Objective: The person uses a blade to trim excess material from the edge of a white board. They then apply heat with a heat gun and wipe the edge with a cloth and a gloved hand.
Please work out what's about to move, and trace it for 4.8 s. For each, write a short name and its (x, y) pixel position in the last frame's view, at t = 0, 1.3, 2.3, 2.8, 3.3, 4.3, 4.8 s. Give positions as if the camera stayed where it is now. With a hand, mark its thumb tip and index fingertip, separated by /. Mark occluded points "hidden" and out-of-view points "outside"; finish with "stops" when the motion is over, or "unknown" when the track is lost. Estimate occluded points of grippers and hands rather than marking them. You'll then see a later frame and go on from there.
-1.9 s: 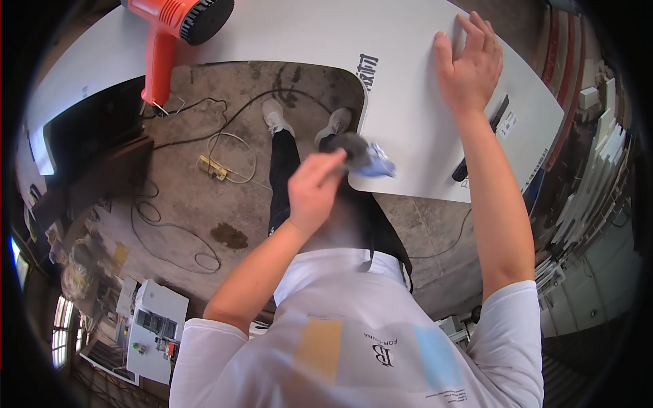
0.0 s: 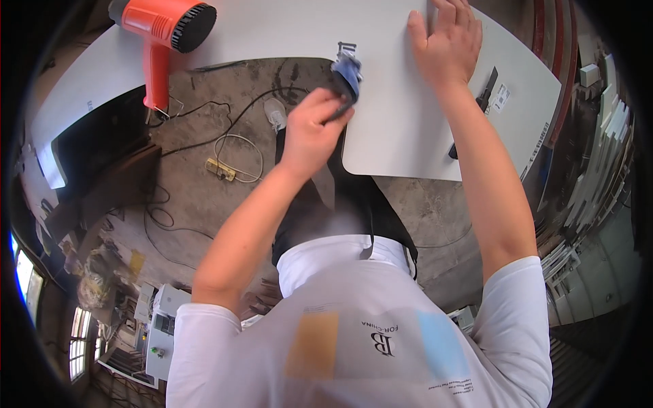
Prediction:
orange heat gun: (163, 24) (163, 24) (163, 24) (163, 24) (111, 129) (231, 134) (231, 132)
blue and black work glove: (346, 78) (354, 201) (318, 99) hidden hidden hidden hidden
left hand: (350, 115)/(346, 109) (330, 207)/(337, 199) (313, 119)/(313, 93) (193, 63)/(145, 48) (154, 149)/(144, 119) (235, 164)/(233, 156) (234, 160)/(234, 147)

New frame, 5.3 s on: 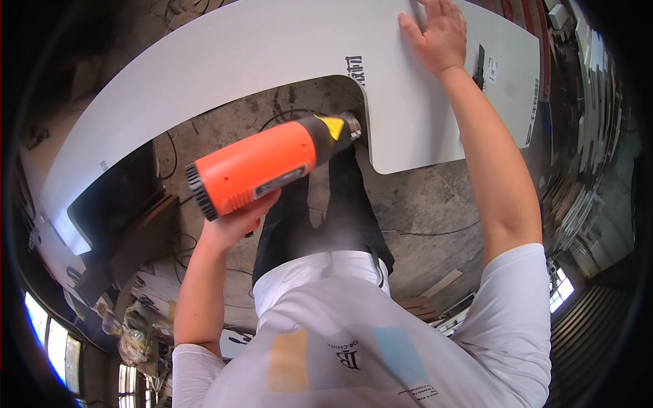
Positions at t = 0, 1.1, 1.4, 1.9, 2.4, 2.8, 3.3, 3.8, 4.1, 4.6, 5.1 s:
orange heat gun: (265, 163) (266, 157) (258, 155) (262, 155) (256, 167) (270, 184) (273, 183) (276, 172) (275, 174) (256, 185) (148, 81)
left hand: (270, 193)/(267, 183) (277, 190)/(272, 177) (275, 189)/(269, 176) (277, 188)/(272, 176) (272, 205)/(266, 190) (288, 210)/(278, 193) (290, 206)/(285, 196) (291, 196)/(284, 191) (294, 200)/(287, 200) (282, 212)/(279, 209) (186, 104)/(143, 98)

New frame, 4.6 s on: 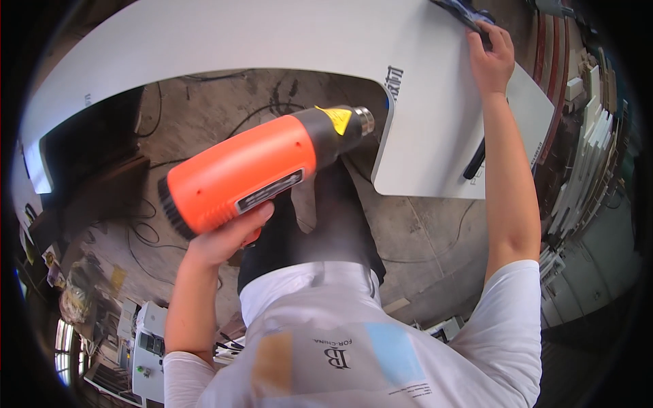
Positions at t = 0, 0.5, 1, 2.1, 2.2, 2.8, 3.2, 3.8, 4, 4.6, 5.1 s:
orange heat gun: (255, 168) (178, 13) (192, 5) stops
blue and black work glove: (464, 14) (473, 14) (440, 66) (297, 135) (314, 131) (363, 130) (362, 119) (362, 128) (370, 128) (359, 133) (359, 134)
left hand: (272, 206)/(267, 201) (206, 54)/(164, 30) (209, 52)/(169, 28) (300, 145)/(298, 131) (308, 136)/(314, 139) (363, 148)/(373, 141) (360, 141)/(373, 136) (361, 145)/(372, 144) (372, 157)/(372, 155) (363, 160)/(363, 164) (357, 151)/(366, 147)
right hand: (472, 30)/(475, 22) (487, 50)/(493, 41) (450, 102)/(454, 89) (447, 61)/(463, 42) (454, 41)/(471, 23) stops

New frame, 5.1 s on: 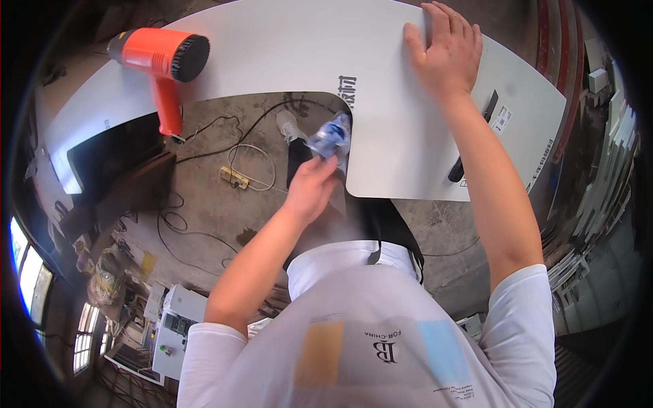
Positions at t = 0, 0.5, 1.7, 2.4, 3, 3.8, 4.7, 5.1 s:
orange heat gun: (159, 56) (159, 56) (159, 56) (159, 56) (159, 56) (159, 56) (151, 73) (113, 205)
blue and black work glove: (331, 140) (341, 141) (342, 120) (342, 114) (343, 192) (310, 210) (305, 198) (177, 152)
left hand: (334, 154)/(346, 148) (339, 159)/(346, 141) (350, 129)/(346, 131) (352, 130)/(348, 130) (343, 199)/(340, 197) (305, 221)/(310, 205) (178, 127)/(167, 117) (141, 224)/(135, 223)

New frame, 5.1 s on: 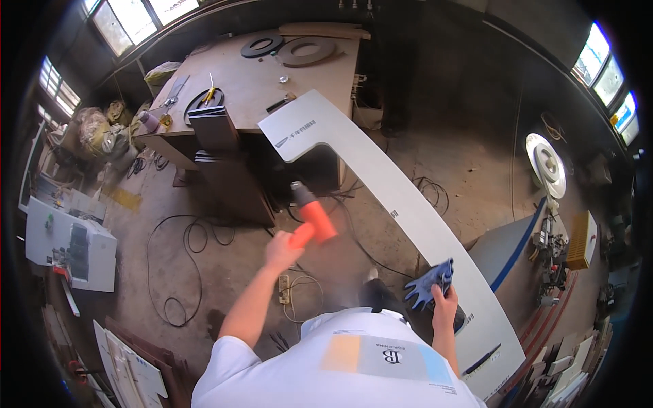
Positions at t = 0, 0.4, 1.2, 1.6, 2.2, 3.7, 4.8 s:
orange heat gun: (313, 217) (250, 179) (250, 103) stops
blue and black work glove: (431, 284) (398, 194) (351, 111) (359, 115) (385, 100) (396, 103) (411, 292)
clear plastic bottle with green cap: (282, 72) (282, 72) (282, 72) (282, 72) (342, 68) (305, 75) hidden
left hand: (303, 250)/(295, 241) (239, 209)/(232, 198) (251, 117)/(244, 120) (274, 90)/(262, 85) (331, 76)/(338, 63) (311, 78)/(310, 74) (391, 287)/(400, 287)
right hand: (435, 286)/(436, 279) (414, 189)/(407, 189) (365, 105)/(363, 109) (369, 109)/(371, 112) (391, 97)/(393, 100) (407, 105)/(403, 104) (417, 304)/(416, 297)

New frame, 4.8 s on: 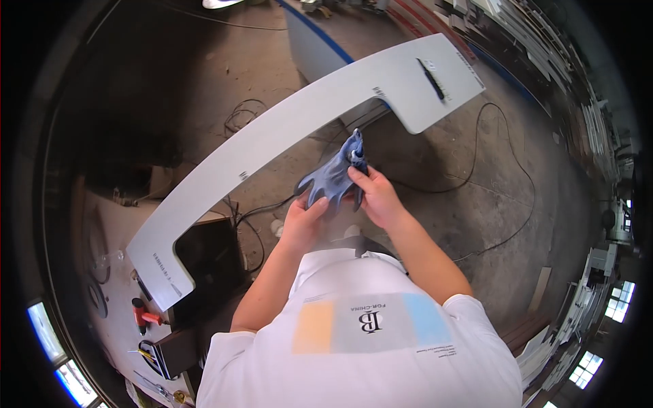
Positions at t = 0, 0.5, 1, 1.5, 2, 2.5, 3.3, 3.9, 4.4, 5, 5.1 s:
blue and black work glove: (335, 173) (368, 146) (384, 139) (394, 140) (382, 119) (392, 130) (393, 130) (393, 132) (395, 134) (387, 123) (398, 133)
left hand: (324, 199)/(327, 186) (373, 155)/(370, 152) (390, 144)/(384, 144) (400, 136)/(393, 139) (392, 118)/(388, 125) (398, 125)/(397, 133) (397, 124)/(396, 131) (396, 123)/(396, 129) (399, 127)/(397, 135) (393, 119)/(393, 124) (399, 124)/(399, 129)
right hand: (351, 168)/(342, 167) (400, 141)/(398, 144) (384, 63)/(385, 63) stops

